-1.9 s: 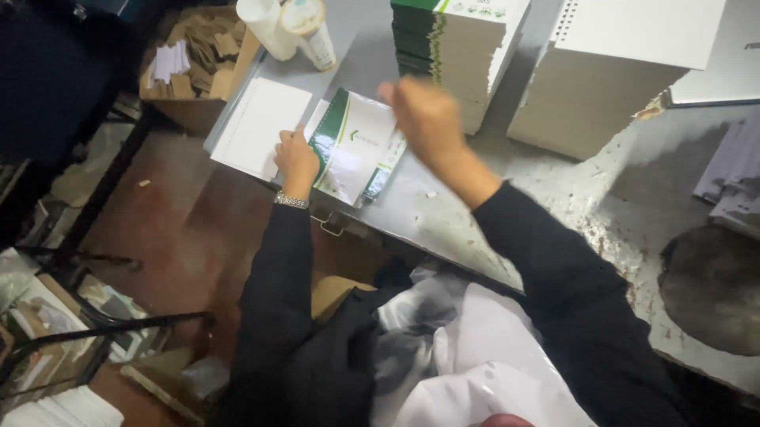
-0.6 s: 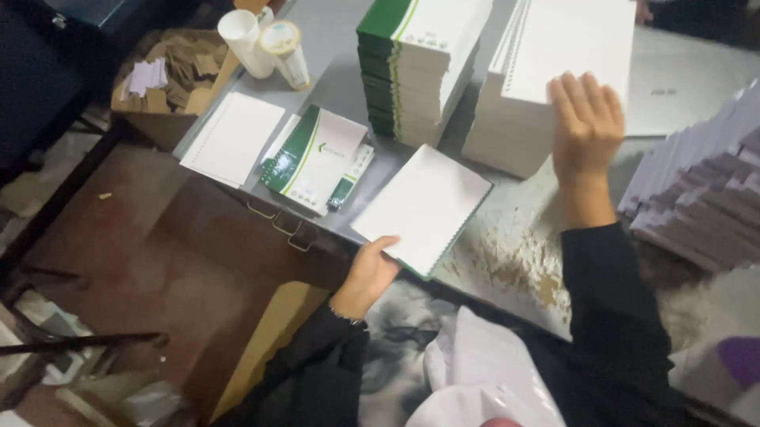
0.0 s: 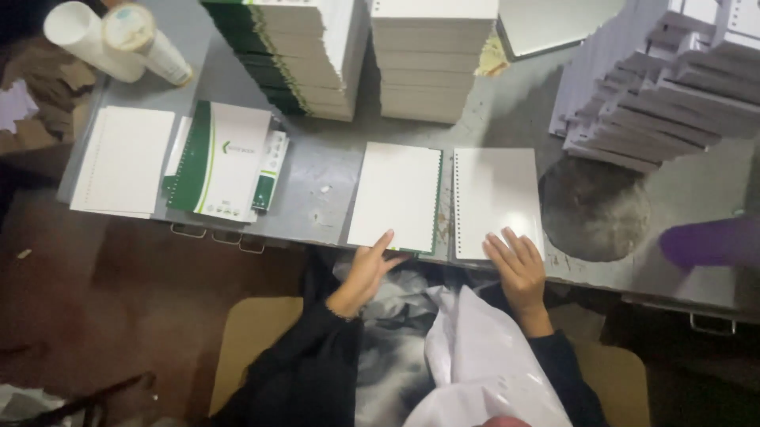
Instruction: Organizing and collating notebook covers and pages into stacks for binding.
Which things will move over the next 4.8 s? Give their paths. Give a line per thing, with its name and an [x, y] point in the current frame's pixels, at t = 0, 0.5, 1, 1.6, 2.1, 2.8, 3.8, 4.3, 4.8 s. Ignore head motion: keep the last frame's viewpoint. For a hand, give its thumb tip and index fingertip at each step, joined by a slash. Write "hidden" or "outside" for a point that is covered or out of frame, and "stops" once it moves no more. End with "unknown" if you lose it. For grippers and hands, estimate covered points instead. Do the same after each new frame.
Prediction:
block of punched notebook pages: hidden hidden outside hidden hidden [456, 216] [506, 228] [511, 220] [509, 221]
left hand: [391, 232]/[391, 234] [401, 240]/[403, 237] [432, 234]/[428, 206] [430, 229]/[428, 206] [423, 194]/[476, 238] [407, 209]/[413, 194] [464, 215]/[467, 191] [460, 203]/[459, 188] [458, 200]/[462, 189]
right hand: [492, 254]/[482, 245] [640, 248]/[693, 252] [715, 55]/outside unknown

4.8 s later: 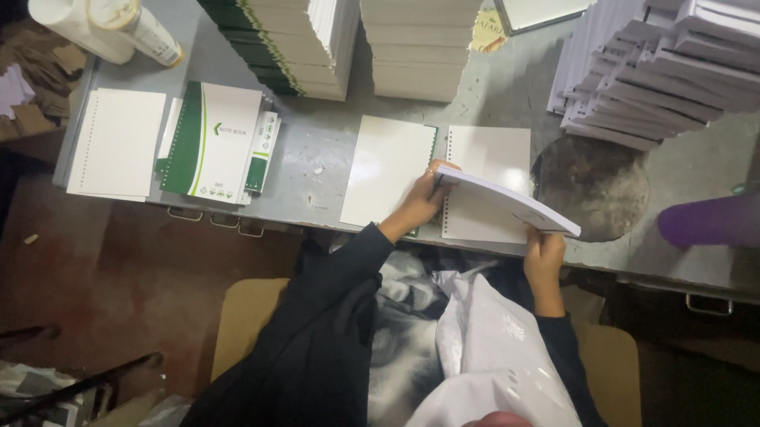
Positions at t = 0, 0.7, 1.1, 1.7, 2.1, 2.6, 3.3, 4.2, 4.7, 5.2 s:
white punched back cover: [488, 160] [481, 182] [462, 182] [469, 229] hidden hidden hidden hidden hidden hidden
block of punched notebook pages: [506, 202] [566, 211] [545, 200] [510, 200] stops
left hand: [454, 180]/[458, 169] [459, 218]/[472, 177] [490, 250]/[475, 218] [456, 178]/[457, 165] [458, 176]/[460, 163] [456, 178]/[459, 163] [454, 178]/[456, 164] [455, 181]/[455, 162] [440, 202]/[450, 176] [440, 198]/[448, 179]
right hand: [536, 227]/[539, 219] [557, 260]/[574, 238] [543, 254]/[560, 235] [514, 244]/[528, 225] [508, 244]/[529, 228] [507, 245]/[527, 234] [527, 248]/[554, 239] [530, 250]/[560, 241] [507, 273]/[566, 236] [503, 271]/[561, 236]

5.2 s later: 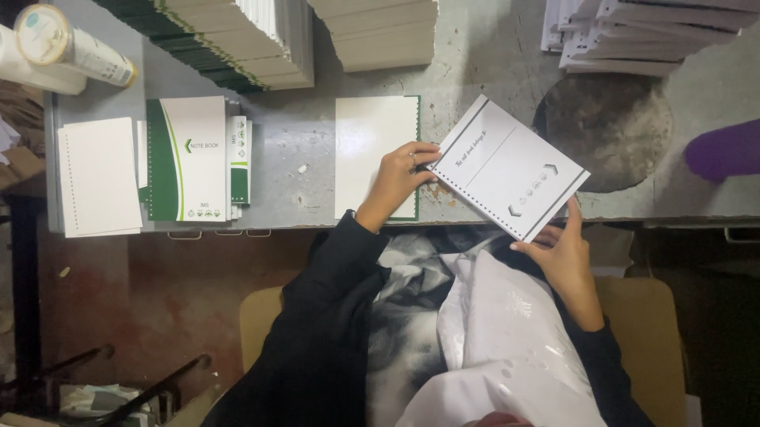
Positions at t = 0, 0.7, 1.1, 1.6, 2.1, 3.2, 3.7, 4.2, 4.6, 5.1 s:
green and white notebook front cover: [373, 152] [373, 152] [376, 163] [455, 162] [518, 169] [516, 165] [516, 166] [502, 180] [475, 162] [455, 170]
white punched back cover: hidden hidden hidden hidden hidden hidden hidden hidden [477, 116] [454, 142]
block of punched notebook pages: [508, 168] [508, 170] [508, 170] [508, 170] hidden hidden hidden hidden [477, 127] [455, 152]
left hand: [437, 177]/[442, 155] [395, 163]/[388, 137] [308, 179]/[305, 162] [370, 164]/[351, 138] [468, 155]/[452, 130] [467, 153]/[452, 129] [466, 156]/[447, 130] [425, 160]/[441, 157] [405, 175]/[394, 146] [390, 180]/[380, 162]
right hand: [515, 246]/[576, 197] [520, 232]/[555, 202] [383, 229]/[369, 204] [507, 210]/[518, 191] [546, 218]/[565, 207] [544, 213]/[536, 225] [538, 218]/[535, 220] [548, 222]/[543, 225] [518, 188]/[527, 194] [501, 183]/[509, 172]

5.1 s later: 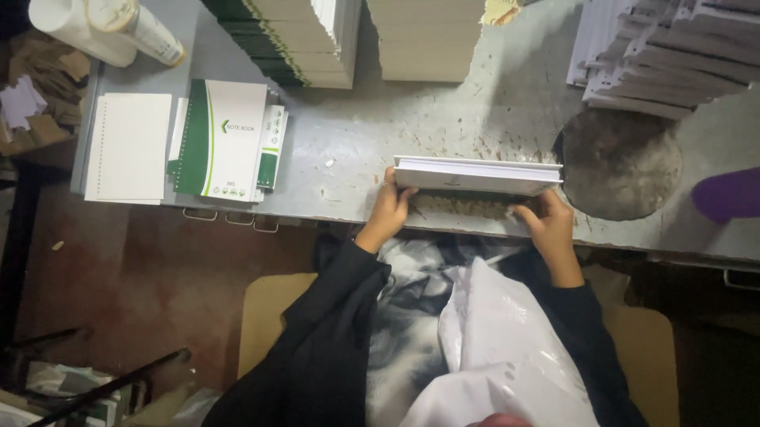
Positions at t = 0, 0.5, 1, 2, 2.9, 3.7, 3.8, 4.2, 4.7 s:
green and white notebook front cover: [477, 185] [480, 191] [459, 181] [255, 182] [215, 135] [218, 137] [217, 136] [219, 137] [220, 147]
block of punched notebook pages: [479, 170] [483, 180] [463, 136] hidden hidden hidden hidden hidden hidden
left hand: [415, 187]/[408, 168] [412, 193]/[409, 175] [392, 199]/[387, 175] [216, 199]/[205, 180] [177, 146]/[168, 133] [177, 149]/[169, 132] [179, 150]/[170, 132] [179, 149]/[169, 132] [155, 135]/[147, 132]
right hand: [518, 204]/[526, 195] [531, 210]/[535, 204] [498, 210]/[528, 214] [323, 189]/[324, 178] [268, 143]/[280, 144] [267, 144]/[273, 142] [267, 144]/[273, 141] [262, 143]/[273, 138] [301, 143]/[301, 126]

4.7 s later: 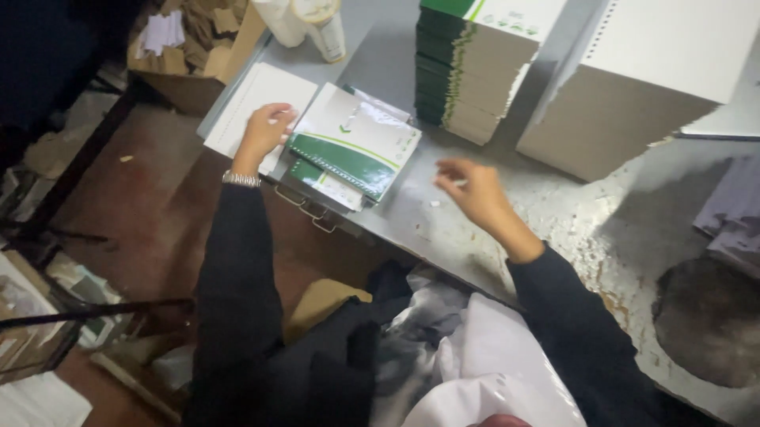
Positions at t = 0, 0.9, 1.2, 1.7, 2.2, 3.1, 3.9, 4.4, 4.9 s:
green and white notebook front cover: [493, 14] [501, 14] [445, 102] [528, 242] [527, 251] [541, 245] stops
white punched back cover: [671, 42] [702, 47] outside [676, 308] outside stops
block of punched notebook pages: hidden hidden hidden hidden hidden outside outside outside [729, 272]
left hand: [298, 112]/[290, 106] [473, 50]/[500, 40] [366, 179]/[344, 171] [473, 260]/[454, 224] [471, 276]/[458, 250] [523, 315]/[532, 278] [525, 315]/[533, 279] [528, 307]/[539, 276] [550, 243]/[598, 308]
right hand: [438, 176]/[441, 160] [673, 84]/[668, 83] [719, 260]/[702, 244] [598, 339]/[591, 332] [690, 338]/[693, 321] outside outside [626, 348]/[626, 339] [618, 353]/[616, 335]

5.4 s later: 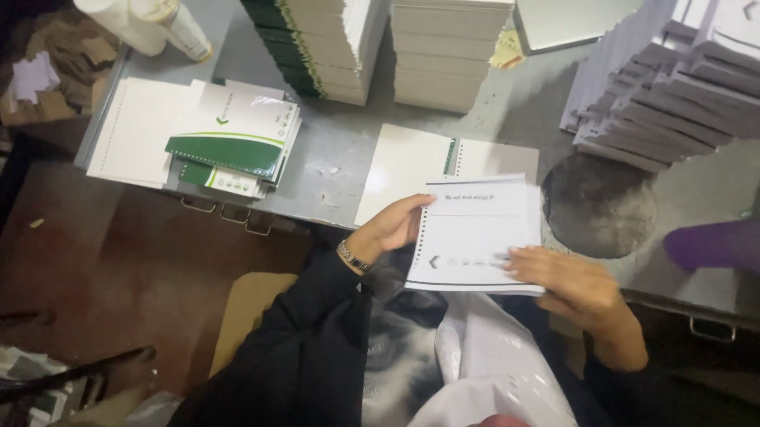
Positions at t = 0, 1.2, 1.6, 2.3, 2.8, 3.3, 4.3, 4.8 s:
white punched back cover: [498, 160] [498, 160] [498, 160] [498, 160] [498, 160] [498, 160] [488, 192] [473, 183]
block of punched notebook pages: [477, 234] [511, 208] [507, 225] [511, 222] [504, 232] [508, 222] [564, 227] [542, 230]
left hand: [436, 202]/[450, 205] [460, 199]/[461, 190] [474, 198]/[470, 166] [460, 204]/[466, 182] [462, 201]/[464, 196] [458, 218]/[457, 191] [457, 215]/[478, 174] [469, 258]/[463, 215]
right hand: [536, 300]/[514, 276] [551, 228]/[566, 214] [541, 233]/[565, 195] [530, 229]/[532, 224] [525, 234]/[530, 227] [506, 265]/[517, 249] [553, 270]/[567, 252] [535, 276]/[550, 253]

